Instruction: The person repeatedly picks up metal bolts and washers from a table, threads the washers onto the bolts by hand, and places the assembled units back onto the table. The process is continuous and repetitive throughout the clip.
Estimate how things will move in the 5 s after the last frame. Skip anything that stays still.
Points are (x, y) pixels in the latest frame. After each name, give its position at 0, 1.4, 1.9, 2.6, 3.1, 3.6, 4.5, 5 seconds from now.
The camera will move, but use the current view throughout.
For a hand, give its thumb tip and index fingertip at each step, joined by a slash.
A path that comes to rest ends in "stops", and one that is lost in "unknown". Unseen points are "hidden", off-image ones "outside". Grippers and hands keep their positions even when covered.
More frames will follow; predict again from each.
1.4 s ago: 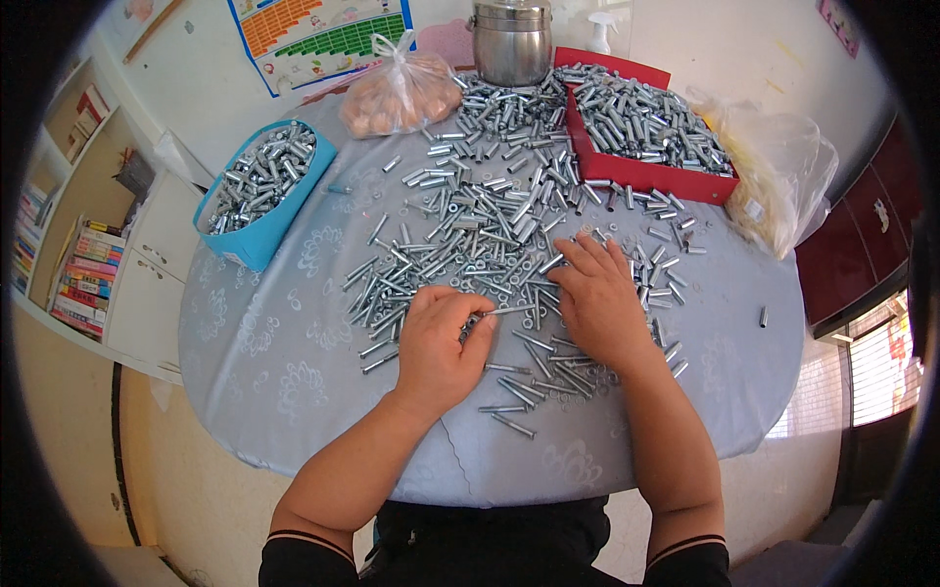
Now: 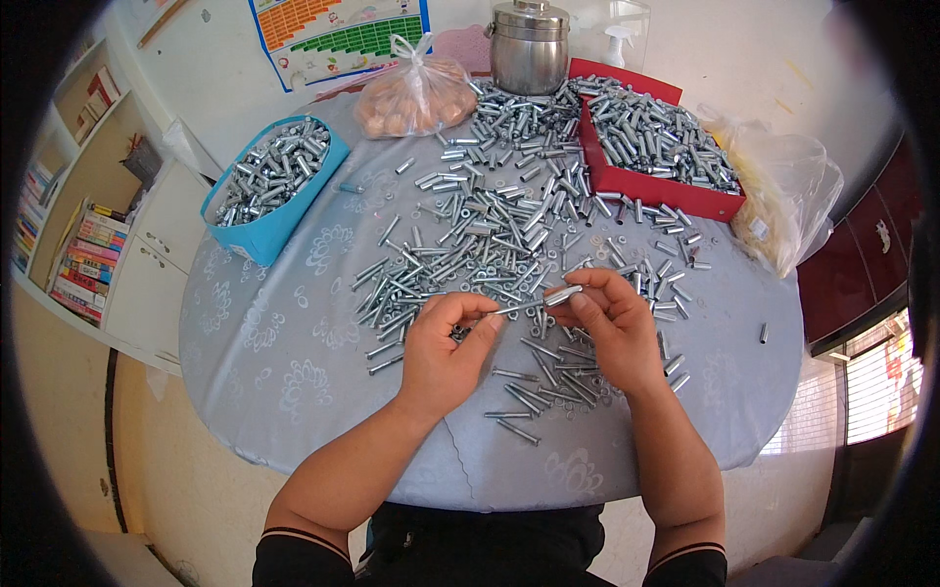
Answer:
steel bolt: (517, 308) (518, 313) (516, 312) (522, 314) (519, 315) (525, 322) (542, 331) (525, 315)
metal sleeve: (562, 295) (514, 313) (512, 314) (517, 315) (515, 316) (519, 323) (536, 332) (520, 314)
small metal washer: hidden hidden hidden hidden hidden (581, 334) (558, 330) hidden
left hand: (493, 321)/(490, 309) (503, 326)/(508, 304) (502, 326)/(507, 307) (505, 328)/(508, 311) (504, 328)/(507, 310) (508, 334)/(512, 313) (517, 341)/(528, 322) (502, 325)/(514, 309)
right hand: (577, 296)/(568, 279) (569, 311)/(567, 299) (604, 347)/(595, 342) (594, 347)/(593, 340) (595, 340)/(591, 332) (591, 339)/(587, 329) (557, 342)/(558, 316) (583, 334)/(576, 322)

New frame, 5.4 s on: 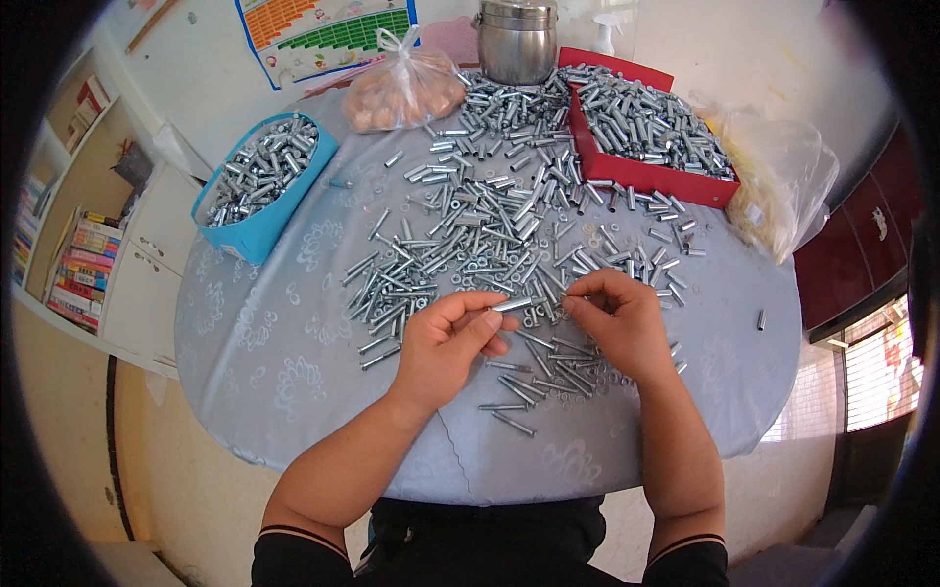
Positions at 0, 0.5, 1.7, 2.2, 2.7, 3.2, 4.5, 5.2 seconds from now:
steel bolt: (515, 304) (526, 311) (509, 298) (516, 303) (525, 315) (524, 310) (524, 310) (533, 321)
metal sleeve: (511, 305) (520, 313) (506, 298) (510, 305) (521, 317) (518, 312) (518, 311) (532, 321)
small metal washer: (566, 298) (549, 308) hidden hidden hidden hidden hidden hidden
right hand: (572, 309)/(573, 301) (555, 318)/(556, 302) (552, 328)/(534, 315) (555, 308)/(551, 290) (558, 304)/(557, 321) (553, 306)/(549, 306) (546, 322)/(545, 306) (558, 318)/(553, 314)

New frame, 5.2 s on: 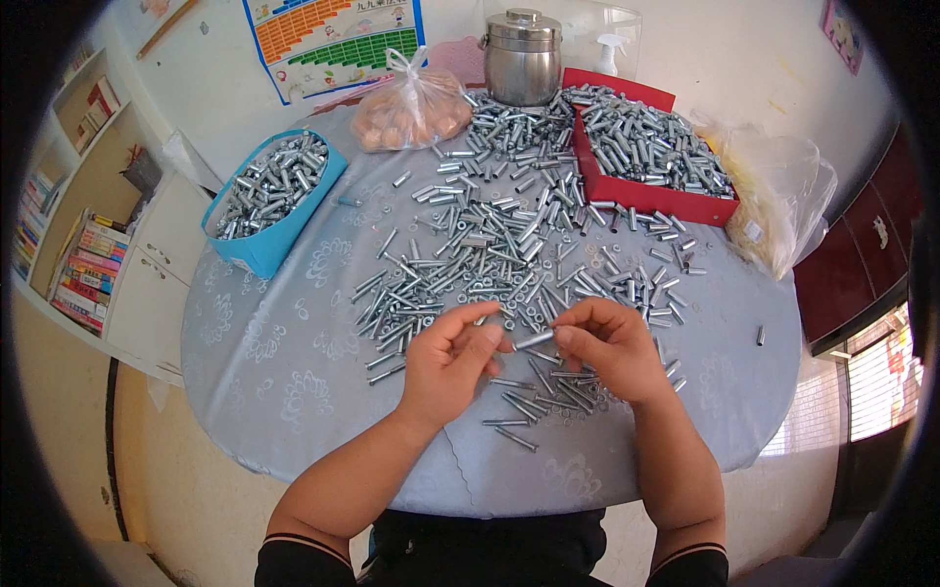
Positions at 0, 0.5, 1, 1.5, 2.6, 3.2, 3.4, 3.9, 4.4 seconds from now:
metal sleeve: (535, 339) (506, 84) (464, 128) stops
metal sleeve: hidden hidden hidden hidden (552, 329) (538, 334) (540, 329) (532, 329) (515, 333)
left hand: (490, 332)/(500, 311) (458, 310)/(464, 289) (459, 312)/(458, 290) (501, 340)/(515, 316) (484, 325)/(484, 305) (493, 330)/(491, 315) (493, 333)/(492, 319) (512, 347)/(515, 318) (506, 344)/(511, 324)
right hand: (560, 337)/(555, 332) (629, 266)/(604, 243) (624, 273)/(605, 273) (638, 268)/(620, 273) (562, 344)/(559, 326) (555, 347)/(549, 328) (557, 342)/(554, 323) (557, 340)/(552, 325) (602, 344)/(600, 337)

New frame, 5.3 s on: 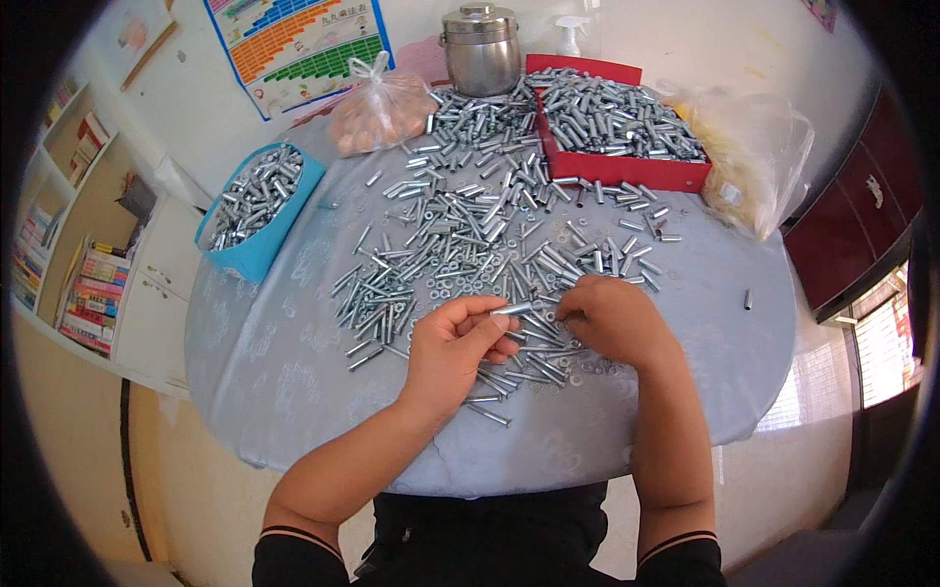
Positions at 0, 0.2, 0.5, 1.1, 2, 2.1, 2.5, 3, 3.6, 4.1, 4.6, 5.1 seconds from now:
steel bolt: (515, 310) (519, 307) (531, 322) stops
metal sleeve: (511, 310) (515, 308) (526, 323) stops
left hand: (501, 320)/(506, 304) (506, 322)/(508, 302) (516, 335)/(516, 315) (507, 332)/(510, 311) stops
right hand: (579, 320)/(568, 314) (579, 316)/(564, 309) (579, 327)/(567, 318) (573, 337)/(575, 326) (563, 322)/(557, 314) (563, 320)/(558, 311) (563, 324)/(558, 313) (570, 329)/(565, 317) (576, 335)/(574, 326) (563, 316)/(564, 308) (557, 323)/(553, 308) (589, 344)/(580, 335)

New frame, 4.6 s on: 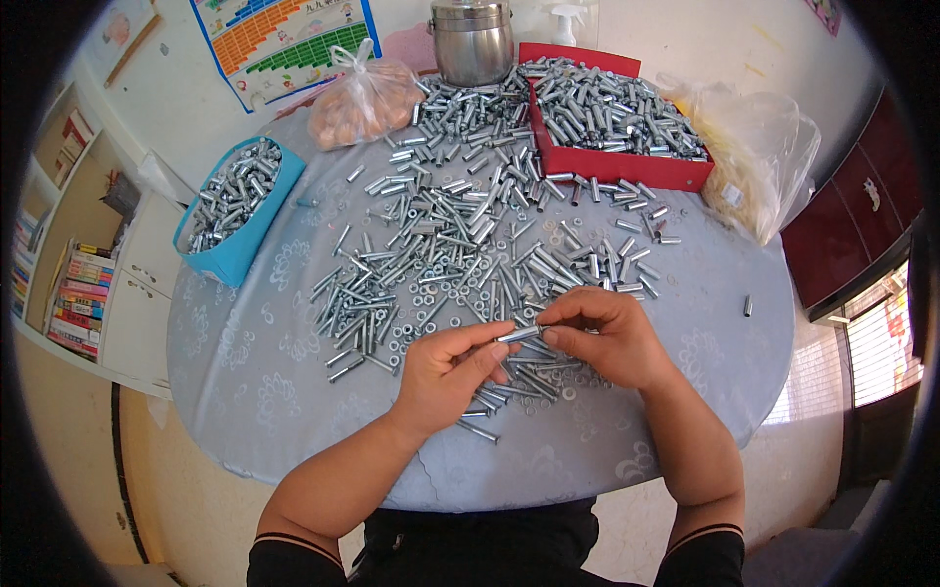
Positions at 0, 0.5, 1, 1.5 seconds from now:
small hex nut: hidden hidden (564, 311) (546, 316)
right hand: (549, 335)/(544, 319) (582, 356)/(572, 346) (572, 323)/(572, 313) (555, 328)/(556, 309)

